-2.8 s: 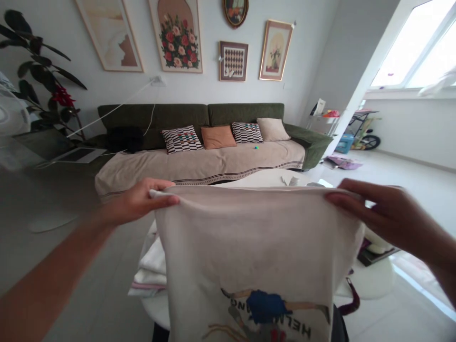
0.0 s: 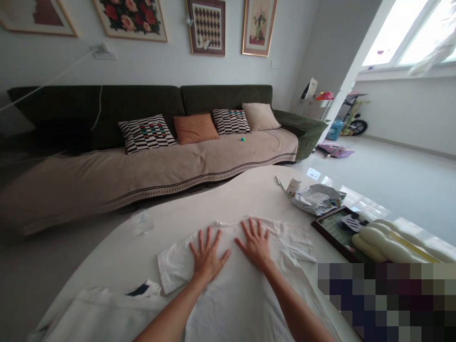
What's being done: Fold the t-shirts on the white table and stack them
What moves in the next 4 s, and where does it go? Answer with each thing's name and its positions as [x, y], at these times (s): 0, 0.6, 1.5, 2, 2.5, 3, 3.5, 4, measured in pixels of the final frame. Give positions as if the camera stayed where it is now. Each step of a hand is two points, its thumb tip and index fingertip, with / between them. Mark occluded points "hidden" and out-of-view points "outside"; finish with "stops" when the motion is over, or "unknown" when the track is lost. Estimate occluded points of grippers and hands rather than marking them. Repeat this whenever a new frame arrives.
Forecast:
white t-shirt with colorful print: [239, 290] [251, 321] [250, 326] [254, 340] outside [267, 334] [265, 327] [265, 323]
white jersey with navy number 7: [103, 318] [103, 318] outside outside stops
pile of white and pink shirts: [96, 325] [96, 325] outside outside stops
left hand: [230, 251]/[222, 231] [231, 253]/[221, 230] outside/[111, 323] [172, 267]/[171, 260] [160, 265]/[159, 264] [213, 233]/[213, 232] [203, 239]/[206, 233] [223, 266]/[223, 248]
right hand: [239, 239]/[245, 222] outside outside outside outside outside outside outside

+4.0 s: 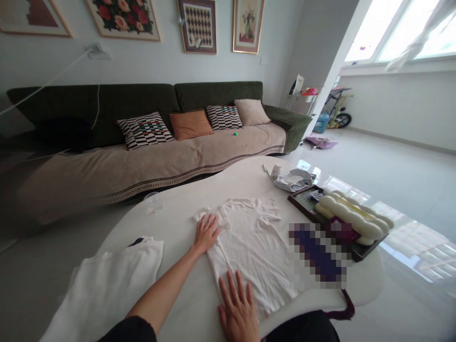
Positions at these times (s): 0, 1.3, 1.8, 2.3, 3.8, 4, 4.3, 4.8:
white t-shirt with colorful print: [246, 255] [245, 265] [224, 266] stops
left hand: [218, 227]/[218, 216] [264, 211]/[263, 207] [226, 202]/[227, 203] [221, 213]/[225, 209] [238, 204]/[236, 205] [238, 204]/[235, 204] [227, 209]/[224, 209] [235, 222]/[237, 212]
right hand: [224, 303]/[220, 278] [292, 294]/[292, 296] unknown

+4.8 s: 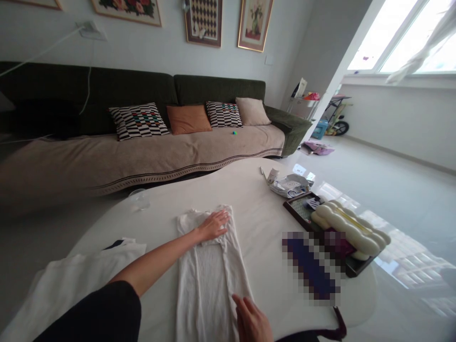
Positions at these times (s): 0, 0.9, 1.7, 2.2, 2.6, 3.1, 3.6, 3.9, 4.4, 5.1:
white t-shirt with colorful print: [211, 277] [208, 279] [209, 291] [208, 280] [211, 264] [211, 259] [205, 262] [207, 259] [207, 257] [220, 263]
left hand: [226, 228]/[230, 217] [226, 236]/[224, 217] outside [184, 265]/[187, 263] [185, 242]/[189, 236] [184, 240]/[184, 240] [194, 250]/[191, 232] [200, 257]/[199, 237] [182, 236]/[183, 232] [199, 253]/[207, 244]
right hand: [239, 309]/[228, 293] [237, 311]/[239, 281] outside [233, 249]/[231, 246] [230, 231]/[232, 228] [235, 229]/[234, 221] [221, 240]/[220, 226] [217, 247]/[219, 230] [229, 222]/[231, 217] [194, 301]/[189, 291]

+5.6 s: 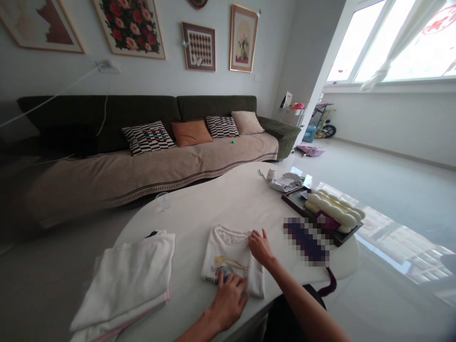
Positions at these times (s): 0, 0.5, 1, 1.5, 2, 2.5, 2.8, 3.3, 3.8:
white t-shirt with colorful print: [234, 258] [233, 260] [234, 262] [243, 260] [237, 257] [255, 205] [258, 201] [260, 197] [261, 196]
left hand: [242, 288]/[246, 276] [228, 269]/[222, 248] [227, 261]/[218, 238] [226, 255]/[227, 239] [205, 256]/[203, 243] [200, 269]/[201, 252] [200, 270]/[201, 252] [203, 273]/[200, 252] [198, 268]/[198, 254]
right hand: [251, 242]/[247, 244] [237, 263]/[241, 244] [239, 248]/[242, 230] [224, 273]/[230, 252] [219, 272]/[236, 254] [247, 213]/[255, 203] [246, 206]/[254, 198] [247, 206]/[253, 197] [225, 269]/[224, 258]

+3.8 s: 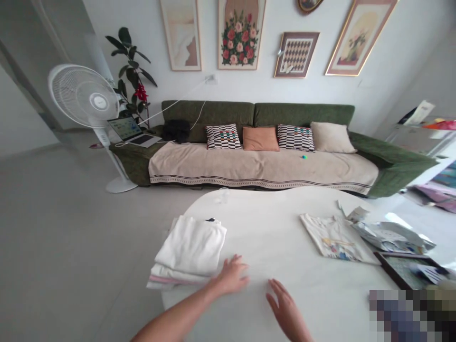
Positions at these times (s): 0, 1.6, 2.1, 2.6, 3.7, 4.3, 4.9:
white jersey with navy number 7: [191, 245] [287, 254] [280, 267] [273, 291] [274, 281] [271, 279] [272, 271]
left hand: [244, 272]/[246, 258] [255, 177]/[245, 176] [224, 284]/[230, 291] [254, 245]/[257, 235] [255, 252]/[253, 235] [255, 233]/[252, 225] [271, 235]/[267, 219]

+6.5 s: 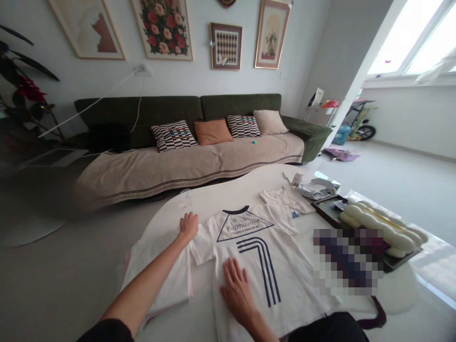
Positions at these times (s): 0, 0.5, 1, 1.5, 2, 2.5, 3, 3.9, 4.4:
white jersey with navy number 7: [256, 268] [256, 266] [254, 265] [259, 264] [268, 263] [270, 266] [268, 267] [269, 266] [265, 266]
left hand: [200, 225]/[202, 221] [226, 230]/[223, 218] [195, 232]/[195, 228] [214, 209]/[213, 208] [236, 205]/[235, 205] [241, 236]/[237, 221] [216, 214]/[218, 214] [244, 234]/[242, 221] [244, 234]/[242, 221]
right hand: [225, 286]/[224, 265] [218, 317]/[220, 284] outside/[216, 333] [254, 317]/[252, 314] unknown

